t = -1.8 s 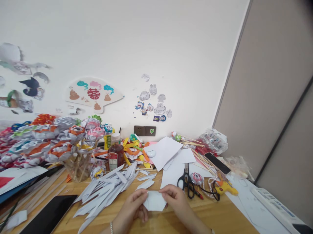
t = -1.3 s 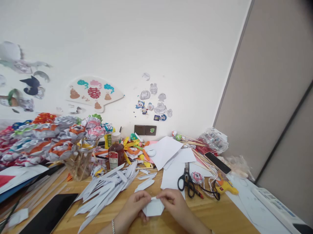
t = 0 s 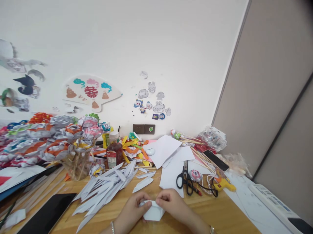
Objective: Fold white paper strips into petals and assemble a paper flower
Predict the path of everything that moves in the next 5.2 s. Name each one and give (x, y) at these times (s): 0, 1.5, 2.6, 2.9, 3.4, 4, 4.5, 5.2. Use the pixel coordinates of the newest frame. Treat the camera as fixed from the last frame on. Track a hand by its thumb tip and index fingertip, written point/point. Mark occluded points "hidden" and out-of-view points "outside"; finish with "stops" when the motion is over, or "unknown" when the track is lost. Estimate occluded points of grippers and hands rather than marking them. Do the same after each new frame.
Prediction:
folded white paper piece: (154, 211) (153, 214) (155, 211) (155, 213) (155, 212) (154, 217) stops
left hand: (156, 201)/(150, 205) (157, 200)/(151, 208) (151, 206)/(153, 202) (153, 207)/(152, 205) (152, 206)/(152, 204) (156, 206)/(152, 214) stops
right hand: (155, 201)/(155, 207) (156, 205)/(154, 209) (159, 204)/(158, 207) (160, 205)/(158, 208) (160, 204)/(157, 208) (159, 207)/(156, 211) (158, 207)/(155, 210) (155, 208)/(154, 212)

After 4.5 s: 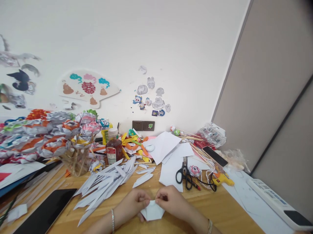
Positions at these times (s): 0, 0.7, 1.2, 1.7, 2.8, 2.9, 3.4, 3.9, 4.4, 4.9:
folded white paper piece: (153, 211) (153, 212) (154, 209) (154, 207) (155, 190) (155, 189) (151, 185) (151, 187) (151, 189) (152, 186)
left hand: (156, 201)/(151, 206) (157, 201)/(152, 207) (156, 199)/(150, 203) (155, 197)/(150, 202) (151, 192)/(150, 192) (151, 190)/(148, 194) (148, 187)/(144, 190) (148, 188)/(143, 191) (151, 191)/(146, 195) (152, 192)/(147, 184)
right hand: (158, 202)/(155, 204) (154, 202)/(153, 206) (157, 198)/(157, 203) (160, 197)/(161, 203) (163, 187)/(164, 191) (162, 187)/(163, 190) (160, 189)/(160, 186) (160, 190)/(158, 190) (159, 190)/(159, 193) (159, 187)/(162, 189)

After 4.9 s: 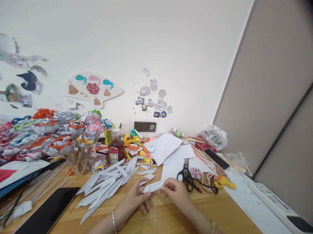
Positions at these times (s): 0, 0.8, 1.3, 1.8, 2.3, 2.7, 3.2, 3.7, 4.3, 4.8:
folded white paper piece: (154, 187) (155, 184) (154, 184) (154, 185) (154, 187) (154, 188) (153, 189) (153, 190) (153, 194) (155, 196)
left hand: (154, 192)/(149, 185) (152, 189)/(147, 189) (150, 188)/(147, 191) (151, 189)/(148, 193) (153, 191)/(147, 196) (153, 191)/(146, 197) (152, 192)/(144, 197) (154, 191)/(142, 191) (156, 197)/(150, 193) (158, 202)/(151, 198)
right hand: (161, 188)/(163, 190) (161, 187)/(162, 191) (161, 188)/(161, 189) (160, 186)/(162, 188) (160, 187)/(164, 190) (159, 189)/(164, 192) (159, 190)/(163, 193) (159, 191)/(163, 189) (158, 197)/(161, 189) (154, 204)/(155, 190)

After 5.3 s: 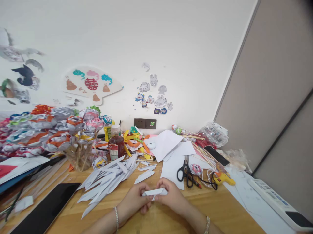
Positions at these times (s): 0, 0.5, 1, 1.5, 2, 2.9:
left hand: (157, 195)/(150, 196) (157, 195)/(149, 194) (155, 193)/(150, 193) (156, 192)/(150, 192) (155, 189)/(152, 191) (154, 192)/(150, 189)
right hand: (155, 199)/(157, 190) (156, 198)/(159, 190) (161, 192)/(162, 186) (162, 193)/(161, 186) (157, 188)/(159, 189) (157, 191)/(155, 191)

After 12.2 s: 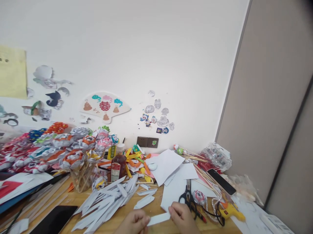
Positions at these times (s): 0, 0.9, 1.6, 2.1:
folded white paper piece: (158, 219) (160, 215) (161, 215) (161, 212)
left hand: (150, 213)/(145, 229) (150, 209)/(146, 226) (150, 208)/(147, 218) (150, 207)/(147, 215)

